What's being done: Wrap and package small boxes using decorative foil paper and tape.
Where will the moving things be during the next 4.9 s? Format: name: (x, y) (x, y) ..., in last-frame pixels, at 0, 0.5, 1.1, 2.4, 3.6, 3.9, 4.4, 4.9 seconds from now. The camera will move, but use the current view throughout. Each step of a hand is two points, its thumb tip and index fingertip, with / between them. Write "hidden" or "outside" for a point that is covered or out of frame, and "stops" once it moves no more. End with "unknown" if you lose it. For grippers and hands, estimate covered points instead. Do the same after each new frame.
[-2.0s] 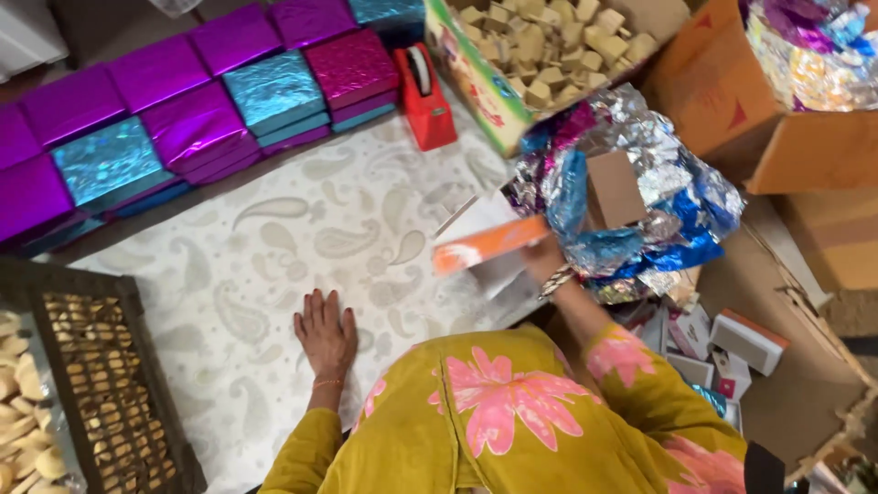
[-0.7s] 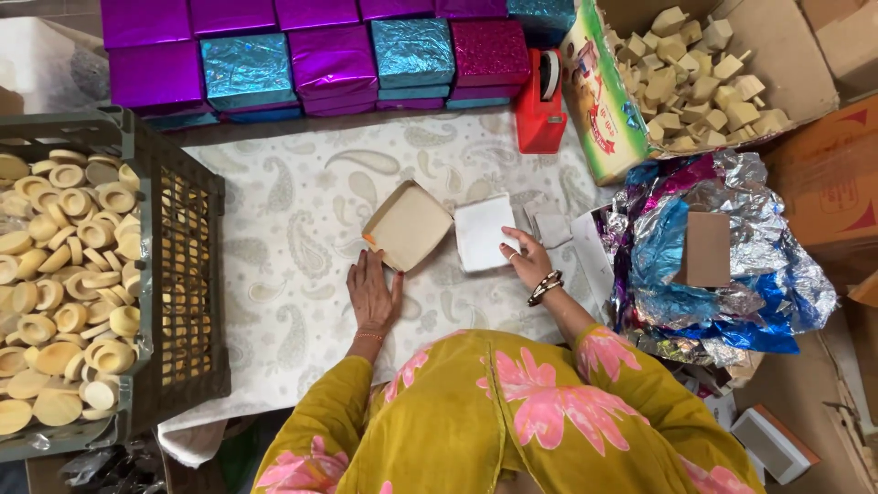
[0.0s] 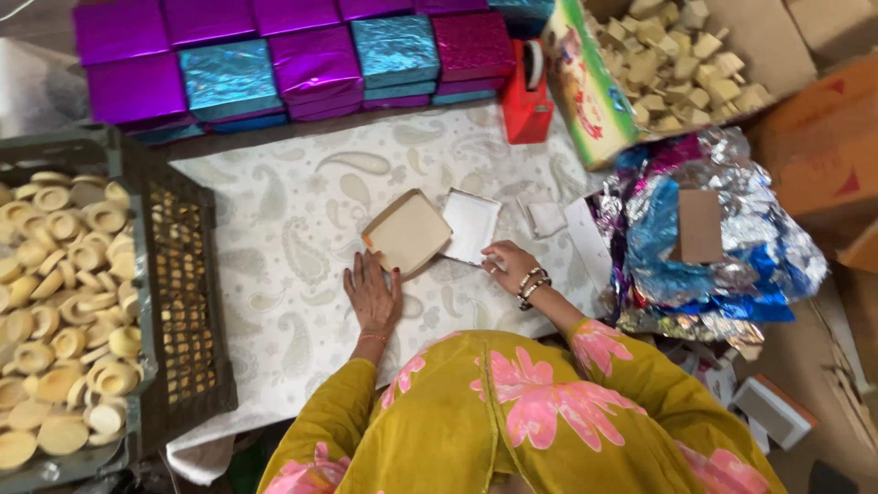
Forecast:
white box base: hidden hidden hidden outside outside outside (674, 258) (484, 264)
left hand: (395, 270)/(377, 253) (396, 272)/(380, 254) (390, 266)/(369, 252) (411, 263)/(397, 249) (414, 263)/(401, 249) (413, 265)/(399, 250) (425, 276)/(405, 257) (394, 264)/(390, 256)
right hand: (485, 266)/(485, 255) (741, 244)/(740, 240) (711, 365)/(704, 356) (731, 436)/(743, 427) (864, 472)/(873, 460) (870, 446)/outside (739, 291)/(736, 278) (516, 282)/(509, 267)

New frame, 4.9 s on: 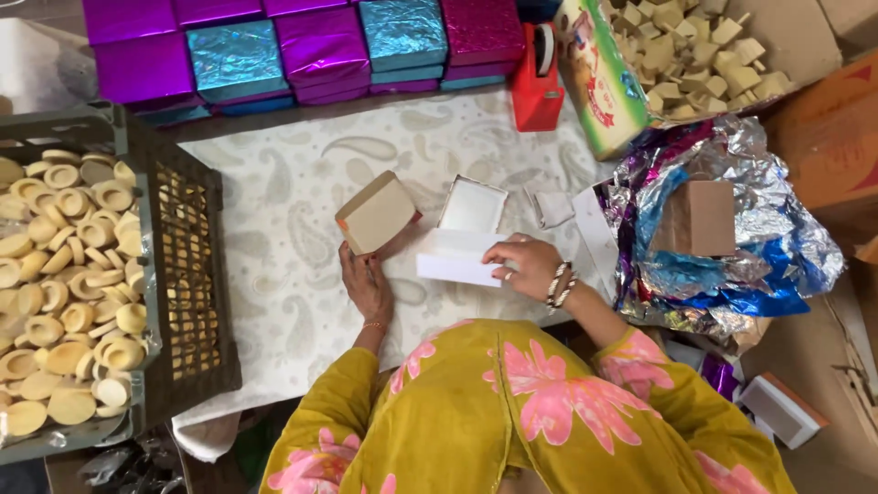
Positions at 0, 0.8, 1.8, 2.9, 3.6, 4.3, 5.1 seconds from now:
orange cardboard box tray with brown inside: (377, 214) (363, 216) (352, 212) (826, 357) hidden hidden hidden
white box lid with colourful pattern: (473, 209) (491, 191) (427, 255) (432, 258) (426, 261) (409, 268) (415, 254)
white box base: (462, 258) (426, 263) (426, 263) (426, 263) (426, 263) (426, 263) (412, 263)
left hand: (374, 258)/(370, 250) (360, 259)/(360, 255) (345, 257)/(351, 260) (464, 295)/(455, 239) (452, 292)/(444, 241) (437, 300)/(429, 247) (435, 290)/(430, 238)
right hand: (494, 277)/(488, 262) (503, 233)/(496, 233) (486, 255)/(486, 245) (856, 396)/(854, 390) (829, 396)/(857, 403) (613, 253)/(616, 234) (471, 286)/(466, 268)

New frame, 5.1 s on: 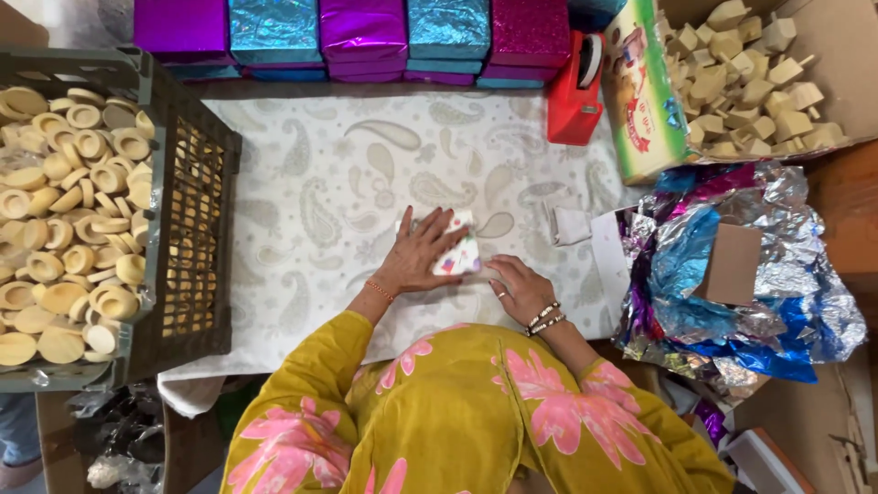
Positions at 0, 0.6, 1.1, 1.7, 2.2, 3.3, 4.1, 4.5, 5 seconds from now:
white box lid with colourful pattern: (442, 243) (439, 238) (450, 248) (450, 248) (470, 243) (473, 260) (440, 282) (432, 281) (419, 277)
white box base: (439, 250) (435, 245) (445, 254) (443, 255) (440, 242) (459, 244) (436, 270) (430, 259) (420, 254)
left hand: (457, 280)/(462, 228) (409, 230)/(392, 205) (427, 253)/(401, 218) (421, 251)/(401, 218) (425, 242)/(414, 202) (444, 266)/(433, 240) (414, 265)/(412, 250) (413, 279)/(409, 255) (402, 262)/(400, 246)
right hand: (493, 283)/(491, 264) (474, 245)/(474, 237) (481, 247)/(486, 250) (478, 242)/(485, 235) (497, 225)/(481, 228) (503, 233)/(501, 221) (466, 263)/(473, 247) (451, 277)/(466, 250) (436, 267)/(456, 238)

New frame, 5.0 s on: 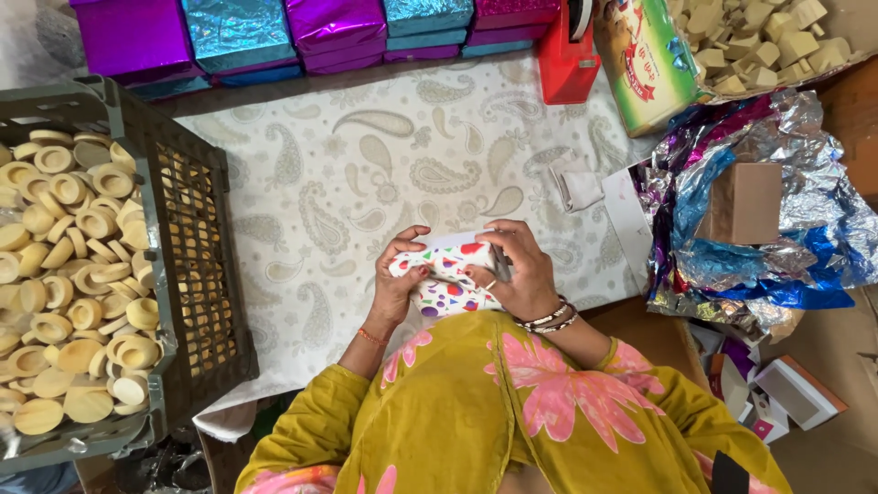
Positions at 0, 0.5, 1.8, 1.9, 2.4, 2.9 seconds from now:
white box lid with colourful pattern: (446, 277) (436, 263) (443, 255) (448, 253) (457, 239) (461, 248)
left hand: (429, 269)/(424, 252) (395, 239)/(407, 233) (413, 245)/(405, 216) (391, 240)/(402, 210) (457, 286)/(408, 202) (452, 277)/(411, 204)
right hand: (467, 270)/(483, 237) (464, 276)/(476, 220) (477, 257)/(481, 224) (488, 245)/(480, 225) (496, 237)/(472, 244) (465, 283)/(469, 211)

